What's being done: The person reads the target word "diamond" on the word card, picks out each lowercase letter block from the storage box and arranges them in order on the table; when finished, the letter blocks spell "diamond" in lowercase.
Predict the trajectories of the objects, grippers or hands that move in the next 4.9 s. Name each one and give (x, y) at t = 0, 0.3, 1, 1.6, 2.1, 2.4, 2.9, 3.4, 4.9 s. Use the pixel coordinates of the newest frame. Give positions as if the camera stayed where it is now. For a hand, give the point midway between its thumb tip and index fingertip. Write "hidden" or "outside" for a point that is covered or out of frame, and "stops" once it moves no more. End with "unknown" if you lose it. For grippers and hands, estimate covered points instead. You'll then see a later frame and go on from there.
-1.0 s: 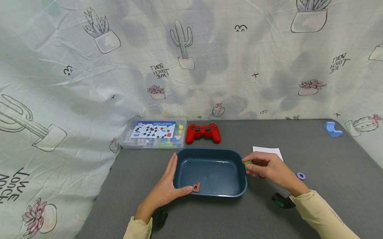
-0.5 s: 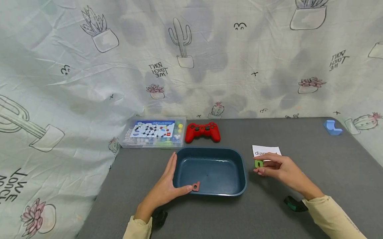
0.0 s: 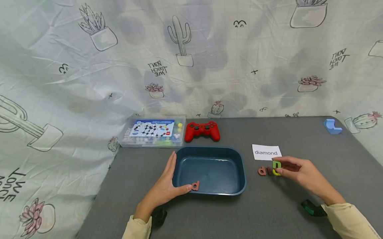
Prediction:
green letter n block: (276, 165) (287, 165) (309, 167) (311, 173) (309, 173) stops
right hand: (275, 166) (285, 166) (307, 168) (312, 174) (311, 175) (311, 174) (311, 172) (300, 156) (208, 146)

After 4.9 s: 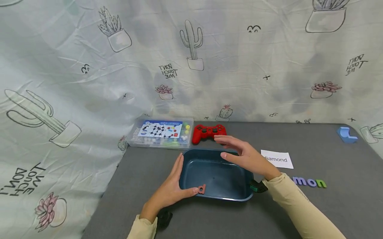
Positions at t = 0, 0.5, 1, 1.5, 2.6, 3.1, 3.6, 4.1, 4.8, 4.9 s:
red letter d block: (202, 189) (202, 189) (202, 189) (202, 189) (201, 190) (201, 184) (202, 169) (213, 161) (233, 159) (235, 159)
right hand: (217, 148) (199, 156) (193, 171) (196, 185) (194, 192) (197, 187) (199, 174) (208, 163) (228, 161) (230, 160)

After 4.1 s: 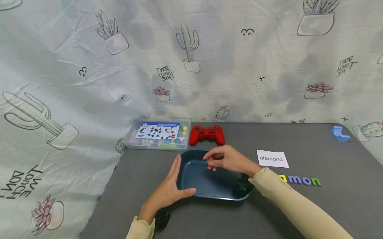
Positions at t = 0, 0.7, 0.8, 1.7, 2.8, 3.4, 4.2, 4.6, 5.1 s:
red letter d block: (210, 161) (230, 159) (232, 159) (253, 165) (281, 169) (296, 170) (321, 174) (327, 178) (325, 180)
right hand: (205, 163) (225, 161) (227, 160) (250, 165) (279, 168) (295, 171) (320, 174) (328, 177) (328, 181)

